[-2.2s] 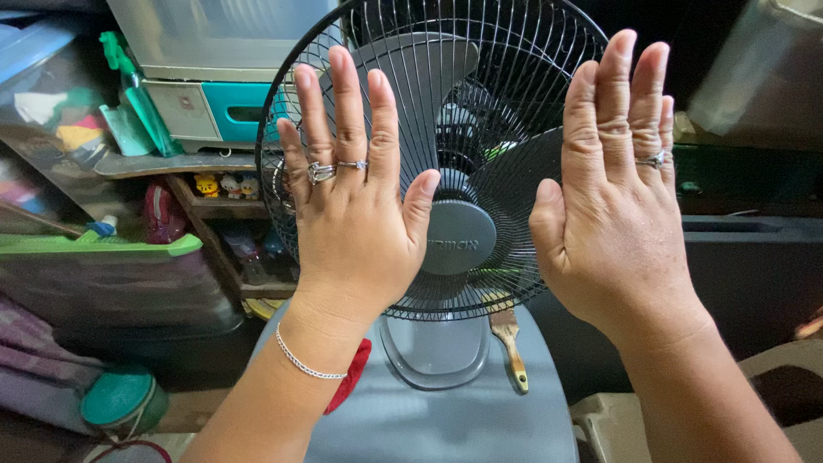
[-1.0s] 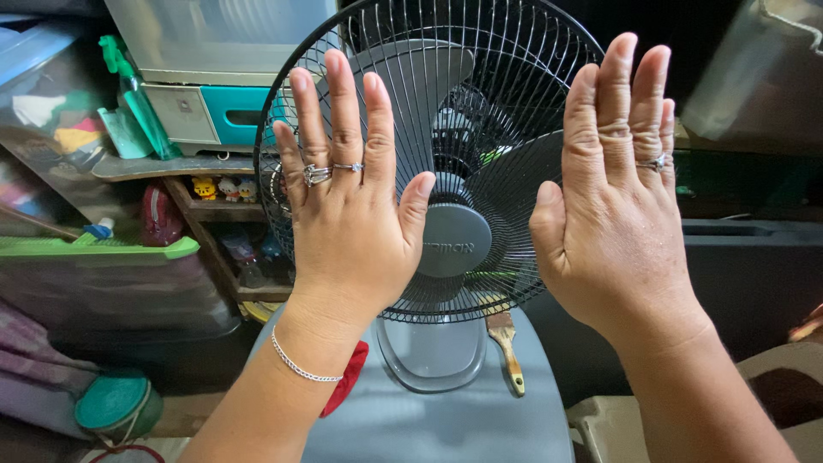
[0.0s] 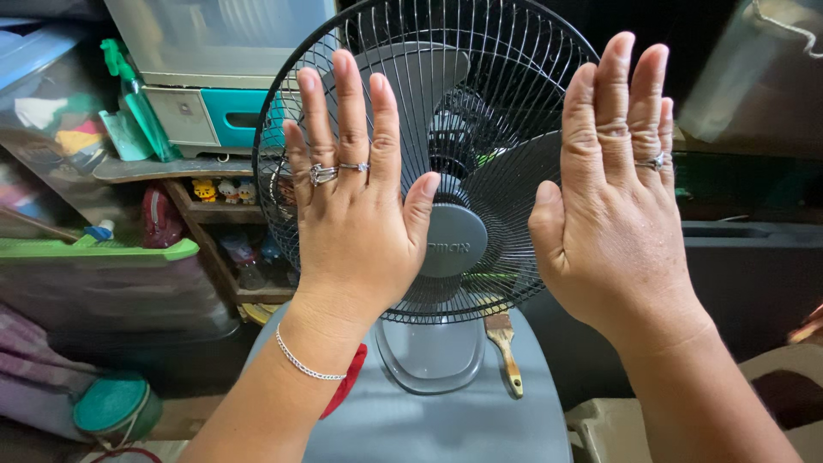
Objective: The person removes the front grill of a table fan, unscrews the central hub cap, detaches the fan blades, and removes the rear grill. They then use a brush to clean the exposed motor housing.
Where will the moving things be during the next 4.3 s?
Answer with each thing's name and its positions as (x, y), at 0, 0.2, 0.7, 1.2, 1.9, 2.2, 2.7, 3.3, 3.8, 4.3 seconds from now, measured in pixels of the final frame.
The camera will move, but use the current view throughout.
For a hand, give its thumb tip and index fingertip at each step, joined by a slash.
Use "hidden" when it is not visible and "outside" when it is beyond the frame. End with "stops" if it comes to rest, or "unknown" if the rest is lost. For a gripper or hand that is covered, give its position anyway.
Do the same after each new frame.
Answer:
left hand: (433, 171)/(376, 80) (435, 171)/(377, 81) (444, 186)/(389, 98) (450, 195)/(409, 112) (353, 165)/(254, 74) (345, 154)/(243, 66) (241, 128)/(234, 109) (238, 150)/(254, 164) (234, 144)/(250, 143) (235, 143)/(251, 143)
right hand: (564, 188)/(589, 65) (563, 190)/(591, 67) (561, 189)/(585, 80) (535, 187)/(549, 98) (533, 186)/(615, 83) (532, 185)/(612, 83) (591, 139)/(621, 91) (643, 144)/(627, 152) (630, 138)/(620, 140) (628, 145)/(623, 145)

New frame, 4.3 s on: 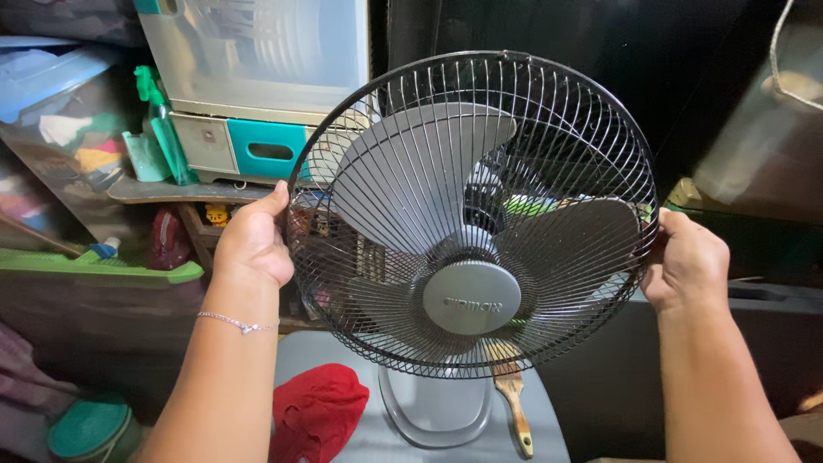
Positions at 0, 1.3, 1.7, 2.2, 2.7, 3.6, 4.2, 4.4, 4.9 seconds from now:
black wire front fan grill: (472, 261) (468, 260) (472, 264) (471, 256) (468, 257) (466, 257) (483, 256) (490, 254) (494, 250)
left hand: (280, 182)/(294, 181) (273, 207)/(290, 216) (282, 182)/(297, 202) (288, 175)/(316, 191) (287, 172)/(312, 191) (268, 178)/(282, 209) (302, 277)/(342, 279) (323, 296)/(361, 293) (370, 322)/(389, 332)
right hand: (660, 212)/(655, 210) (663, 188)/(693, 142) (427, 193)/(422, 88) (419, 200)/(439, 59) (413, 200)/(437, 65) (422, 168)/(445, 72) (637, 270)/(680, 245) (635, 304)/(628, 284) (553, 333)/(539, 335)

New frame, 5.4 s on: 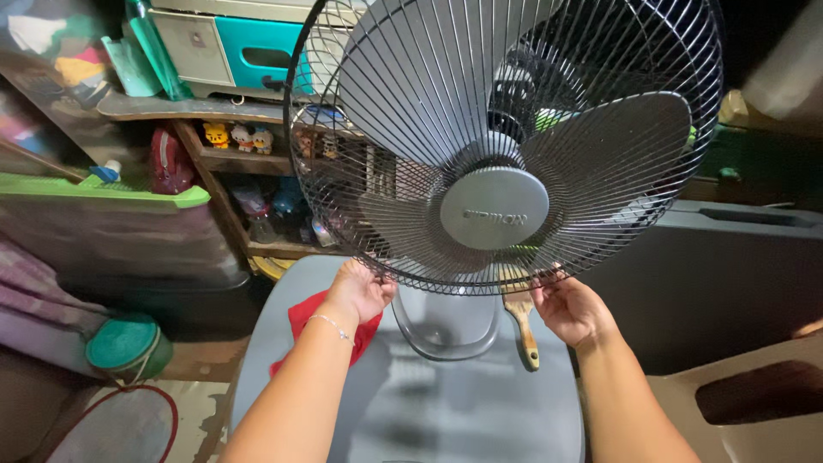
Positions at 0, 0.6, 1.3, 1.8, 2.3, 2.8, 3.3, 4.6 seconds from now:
black wire front fan grill: (496, 175) (495, 176) (491, 176) (484, 174) (484, 175) (488, 173) (512, 166) outside
left hand: (376, 251)/(374, 259) (365, 251)/(362, 255) (357, 252)/(358, 258) (344, 247)/(351, 255) (296, 138)/(251, 99) (347, 144)/(265, 96) (349, 122)/(247, 65) (698, 250)/(635, 164)
right hand: (553, 274)/(548, 276) (555, 276)/(548, 274) (538, 289)/(538, 285) (536, 283)/(534, 282) (664, 189)/(709, 161) (634, 197)/(702, 162) (683, 184)/(725, 151) outside

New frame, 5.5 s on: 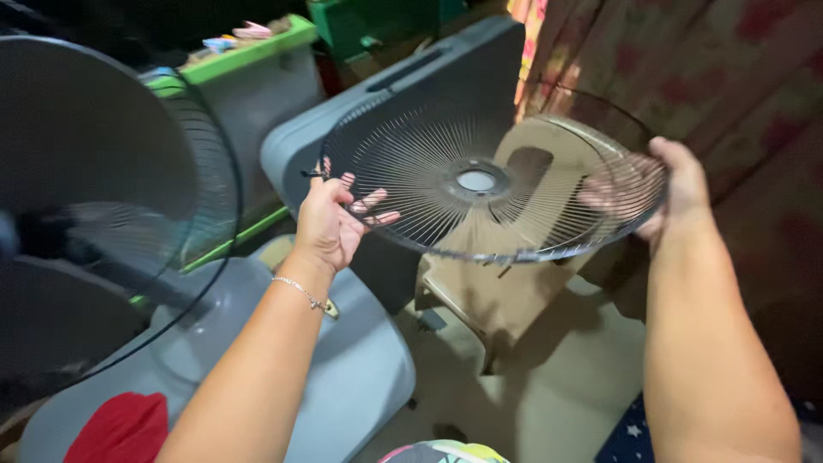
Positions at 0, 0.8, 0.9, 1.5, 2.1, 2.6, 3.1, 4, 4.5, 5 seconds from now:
black wire front fan grill: (482, 177) (493, 203) (496, 211) (490, 228) (489, 248) (488, 257) (477, 279) stops
left hand: (347, 186)/(337, 159) (415, 241)/(397, 215) (427, 249)/(393, 220) (438, 272)/(419, 253) (439, 286)/(427, 271) (446, 283)/(429, 258) (461, 265)/(441, 235) (397, 234)/(374, 181) (234, 266)/(154, 199) outside
right hand: (655, 142)/(620, 152) (568, 252)/(584, 231) (563, 260)/(580, 242) (540, 270)/(551, 254) (536, 289)/(547, 274) (530, 292)/(536, 283) (526, 292)/(530, 252) (456, 216)/(447, 163) (323, 206)/(277, 145) (143, 212)/(8, 137)

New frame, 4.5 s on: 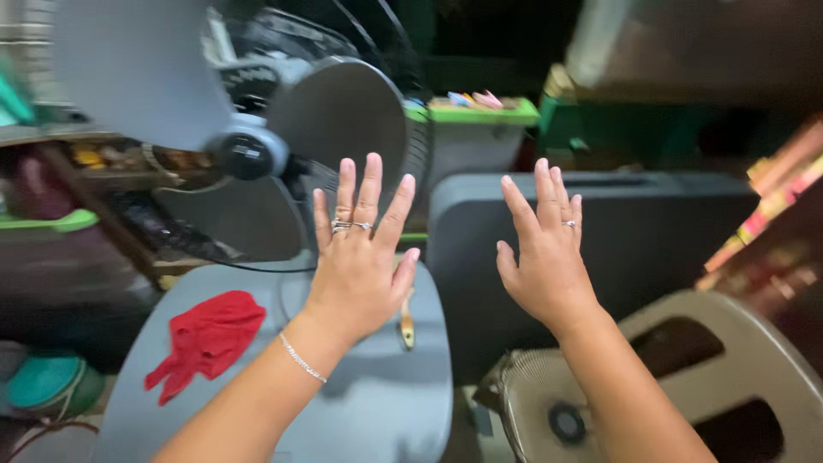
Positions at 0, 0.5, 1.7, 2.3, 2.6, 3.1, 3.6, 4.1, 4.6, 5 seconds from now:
round black hub cap: (246, 154) (246, 154) (246, 154) (246, 154) (246, 154) (246, 154) (226, 162) (244, 161) (257, 160) (233, 167)
left hand: (415, 256)/(408, 179) (266, 192)/(207, 93) (75, 82)/outside (137, 144)/(37, 96) (95, 117)/outside (70, 107)/outside (77, 81)/outside (76, 69)/(94, 86) stops
right hand: (501, 249)/(504, 182) (388, 180)/(361, 94) (352, 122)/(326, 42) (306, 155)/(276, 95) (295, 179)/(266, 121) (273, 175)/(244, 104) (211, 183)/(192, 138) (210, 176)/(227, 165) (210, 153)/(243, 159) (207, 186)/(210, 154)

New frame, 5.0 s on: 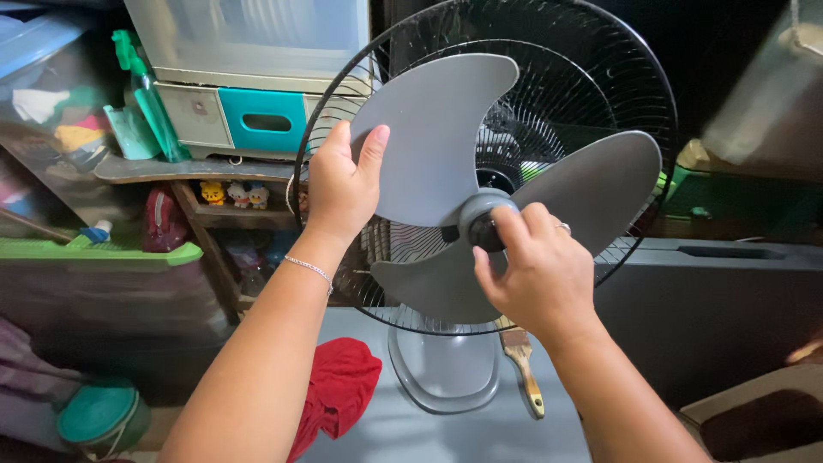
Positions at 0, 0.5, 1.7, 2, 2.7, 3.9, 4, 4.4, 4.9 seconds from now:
right hand: (478, 249)/(500, 222) (474, 247)/(513, 238) (483, 261)/(502, 229) (478, 263)/(509, 232) (476, 257)/(504, 229) (479, 267)/(488, 219) (479, 260)/(487, 219) (481, 262)/(481, 214) (483, 263)/(502, 213)

